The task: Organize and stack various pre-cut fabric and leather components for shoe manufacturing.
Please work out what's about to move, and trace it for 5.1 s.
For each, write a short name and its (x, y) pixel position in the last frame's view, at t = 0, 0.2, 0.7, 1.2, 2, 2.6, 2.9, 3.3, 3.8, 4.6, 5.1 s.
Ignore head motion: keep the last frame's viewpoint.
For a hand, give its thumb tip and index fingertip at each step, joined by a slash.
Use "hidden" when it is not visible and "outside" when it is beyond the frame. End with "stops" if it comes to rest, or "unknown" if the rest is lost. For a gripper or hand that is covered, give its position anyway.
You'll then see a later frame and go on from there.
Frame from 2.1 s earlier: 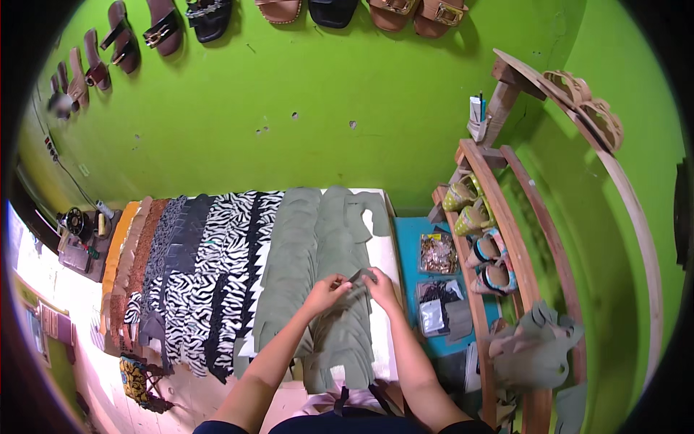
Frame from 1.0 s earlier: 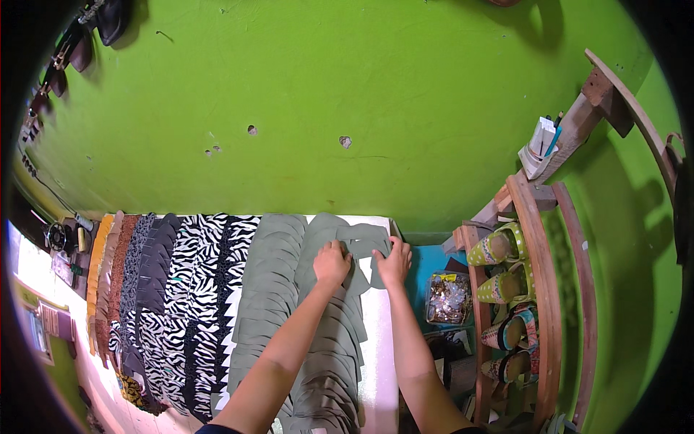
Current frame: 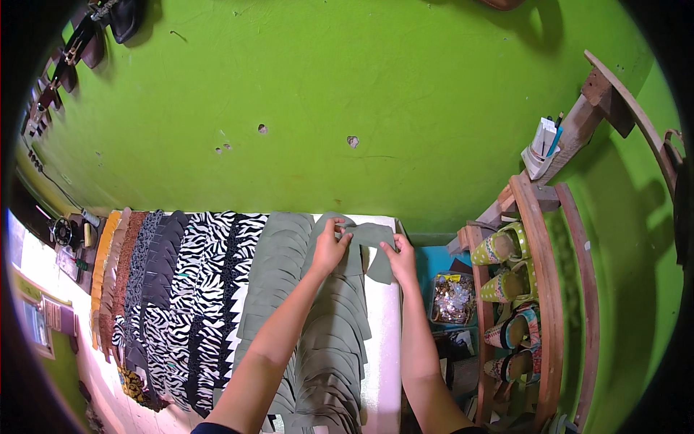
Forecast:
grey-green U-shaped leather piece: (371, 237) (368, 237) (369, 240) (367, 240) (369, 241) (369, 243) (369, 245) (370, 244) (367, 252) stops
left hand: (350, 235)/(340, 221) (348, 240)/(340, 226) (336, 241)/(330, 232) (345, 246)/(342, 238) (350, 246)/(345, 240) (350, 250)/(345, 241) (351, 252)/(348, 247) (353, 246)/(347, 235) (348, 254)/(344, 243) (350, 254)/(348, 245) (353, 255)/(351, 249)
right hand: (380, 243)/(386, 239) (382, 243)/(391, 237) (390, 243)/(395, 239) (386, 234)/(392, 230) (384, 242)/(393, 240) (382, 250)/(390, 241) (380, 251)/(387, 242) (386, 245)/(389, 240) (381, 240)/(389, 235) (383, 233)/(388, 230) (380, 257)/(385, 246)

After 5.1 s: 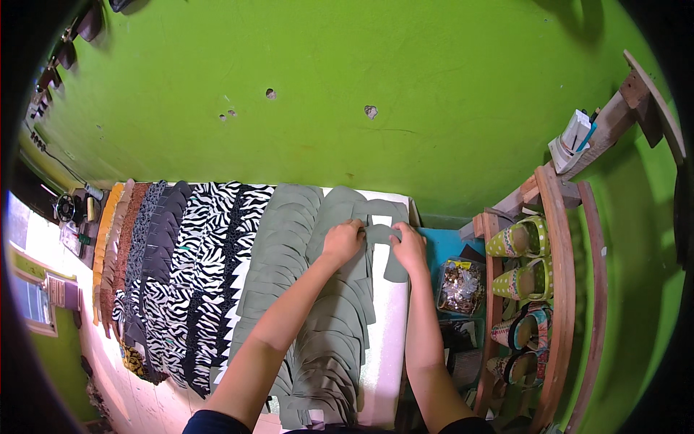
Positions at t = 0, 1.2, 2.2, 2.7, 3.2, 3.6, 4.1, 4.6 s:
left hand: (363, 234)/(361, 227) (306, 362)/(305, 356) (307, 393)/(309, 386) (312, 390)/(311, 379) (301, 382)/(301, 376) (313, 363)/(311, 356) (311, 348)/(311, 343) (310, 347)/(313, 341)
right hand: (391, 238)/(397, 226) (334, 354)/(340, 349) (330, 398)/(333, 391) (332, 391)/(341, 378) (338, 383)/(343, 374) (342, 357)/(345, 350) (342, 350)/(344, 342) (338, 347)/(342, 337)

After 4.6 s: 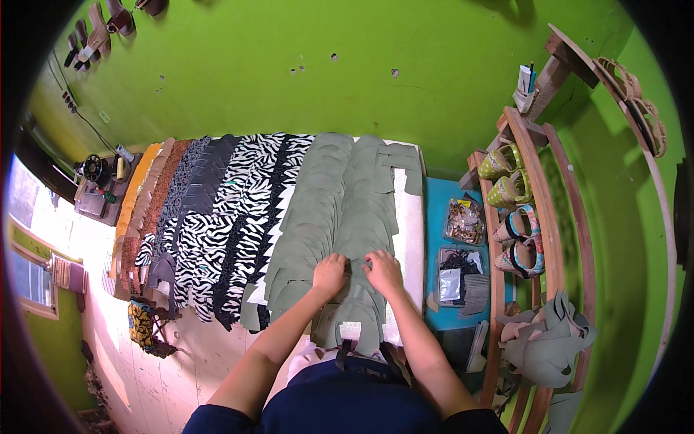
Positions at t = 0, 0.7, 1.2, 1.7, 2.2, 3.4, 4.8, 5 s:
left hand: (340, 270)/(343, 263) (342, 269)/(345, 263) (343, 269)/(346, 261) (346, 286)/(350, 272) (344, 301)/(347, 282) (340, 324)/(338, 303) (340, 325)/(339, 310) (341, 326)/(340, 314)
right hand: (366, 267)/(369, 258) (367, 241)/(368, 239) (368, 240)/(369, 240) (362, 277)/(361, 258) (366, 292)/(366, 274) (355, 319)/(361, 305) (361, 320)/(362, 316) (363, 319)/(363, 314)

